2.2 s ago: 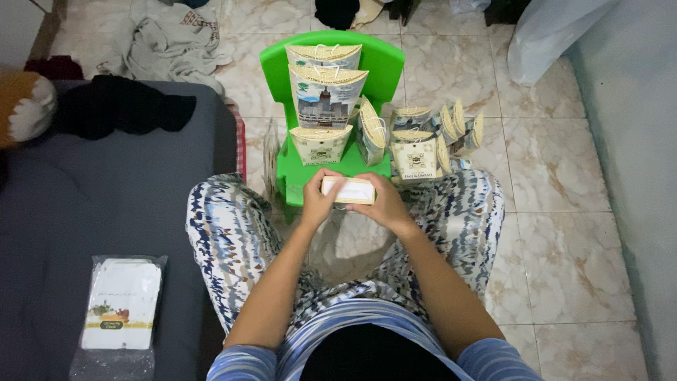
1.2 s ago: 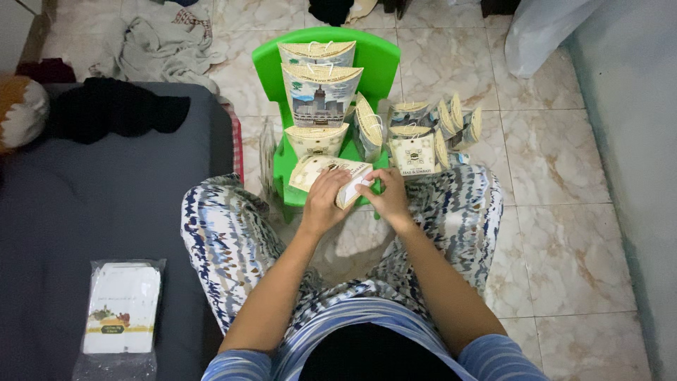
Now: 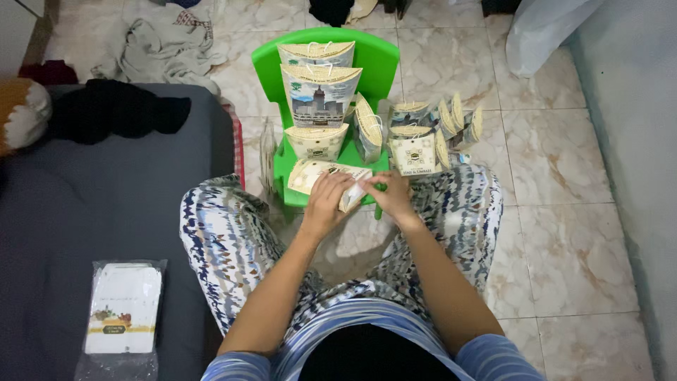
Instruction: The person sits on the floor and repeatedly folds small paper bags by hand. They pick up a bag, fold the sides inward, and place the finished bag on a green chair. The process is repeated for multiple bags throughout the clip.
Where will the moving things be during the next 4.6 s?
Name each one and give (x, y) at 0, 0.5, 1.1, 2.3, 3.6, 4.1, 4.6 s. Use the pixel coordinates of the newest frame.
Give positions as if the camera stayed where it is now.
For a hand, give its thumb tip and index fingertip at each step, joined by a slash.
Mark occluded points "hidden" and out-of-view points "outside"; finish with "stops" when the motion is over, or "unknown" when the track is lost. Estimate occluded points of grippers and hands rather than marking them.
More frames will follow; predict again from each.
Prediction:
printed paper gift bag with white string handle: (330, 180) (344, 188) (349, 188) (344, 198) (332, 175) (328, 175) (354, 181)
left hand: (357, 202)/(352, 180) (360, 204)/(347, 177) (355, 202)/(341, 176) (312, 165)/(319, 167) (338, 190)/(330, 171) (336, 195)/(338, 179) (362, 212)/(331, 163)
right hand: (361, 187)/(367, 185) (366, 186)/(370, 184) (360, 187)/(362, 173) (376, 180)/(368, 156) (367, 175)/(374, 164) (364, 178)/(352, 183) (378, 173)/(376, 170)

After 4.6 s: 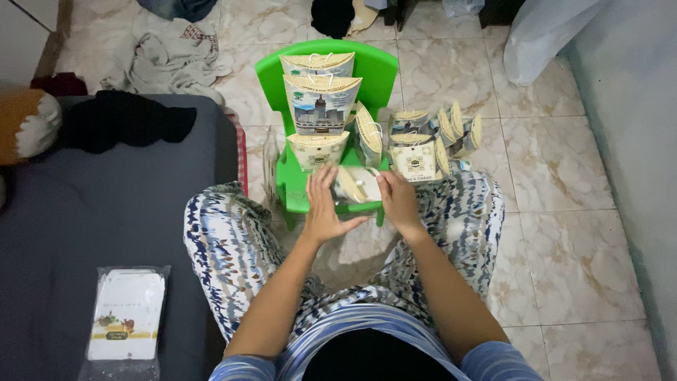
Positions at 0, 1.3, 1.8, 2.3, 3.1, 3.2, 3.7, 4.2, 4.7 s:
printed paper gift bag with white string handle: (355, 186) (349, 179) (344, 176) (345, 176) (338, 176) (338, 177) (338, 182) stops
left hand: (364, 216)/(333, 168) (344, 192)/(341, 188) (338, 186)/(337, 182) (341, 188)/(341, 184) (333, 185)/(332, 182) (334, 189)/(331, 184) (332, 191)/(325, 185) (327, 184)/(319, 189) (321, 181)/(314, 181)
right hand: (379, 178)/(377, 175) (356, 191)/(353, 192) (357, 193)/(350, 194) (356, 186)/(349, 195) (364, 187)/(376, 175) (361, 186)/(380, 161) (352, 192)/(360, 184) (352, 187)/(356, 185) (350, 182)/(361, 182)

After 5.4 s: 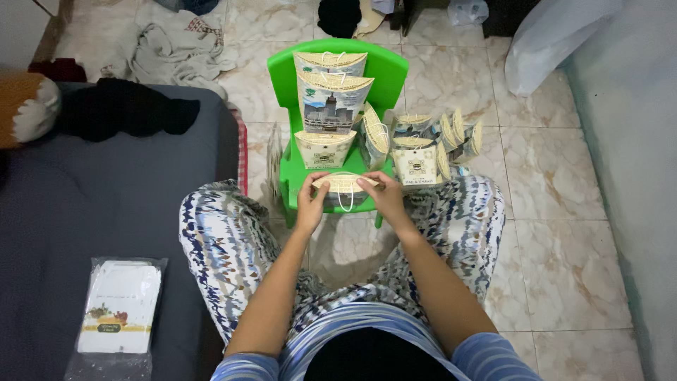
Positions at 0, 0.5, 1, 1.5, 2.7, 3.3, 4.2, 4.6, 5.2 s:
printed paper gift bag with white string handle: (345, 189) (344, 188) (344, 189) (342, 190) (352, 200) (355, 200) (351, 194) stops
left hand: (328, 182)/(328, 175) (318, 180)/(326, 173) (320, 181)/(328, 175) (322, 185)/(329, 167) (346, 190)/(342, 185) (345, 199)/(343, 191) (343, 203)/(342, 188) (339, 200)/(334, 188) (333, 205)/(339, 187)
right hand: (360, 182)/(361, 177) (365, 180)/(364, 175) (368, 180)/(367, 176) (353, 202)/(350, 196) (354, 184)/(354, 185) (362, 169)/(359, 165) (359, 205)/(360, 179) (372, 205)/(364, 190) (370, 213)/(363, 187)

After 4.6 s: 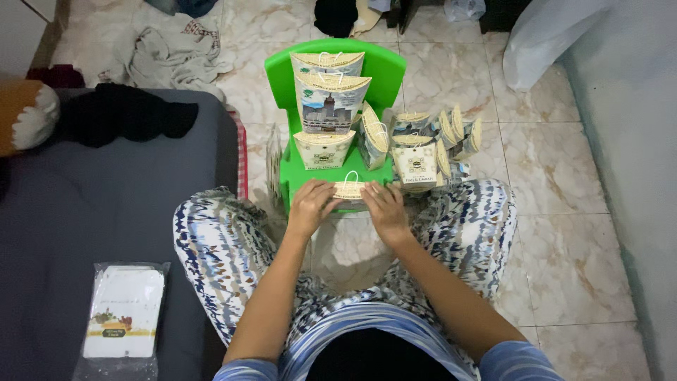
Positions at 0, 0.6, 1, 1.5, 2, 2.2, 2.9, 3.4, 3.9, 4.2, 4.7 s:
printed paper gift bag with white string handle: (348, 195) (350, 194) (350, 195) (346, 196) (354, 193) (352, 192) (362, 173) (359, 170) (361, 164) stops
left hand: (340, 201)/(334, 189) (333, 206)/(339, 187) (333, 209)/(335, 186) (333, 202)/(327, 188) (338, 198)/(316, 177) (342, 198)/(327, 183) (368, 199)/(349, 174) (367, 195)/(349, 172) (315, 168)/(307, 157) (253, 128)/(248, 122) (275, 181)/(277, 171)
right hand: (372, 205)/(364, 191) (371, 213)/(363, 187) (367, 213)/(368, 187) (368, 213)/(366, 187) (366, 204)/(377, 177) (359, 210)/(370, 192) (362, 204)/(372, 180) (364, 201)/(372, 177) (365, 214)/(358, 205) (332, 210)/(322, 205) (282, 164)/(275, 160)

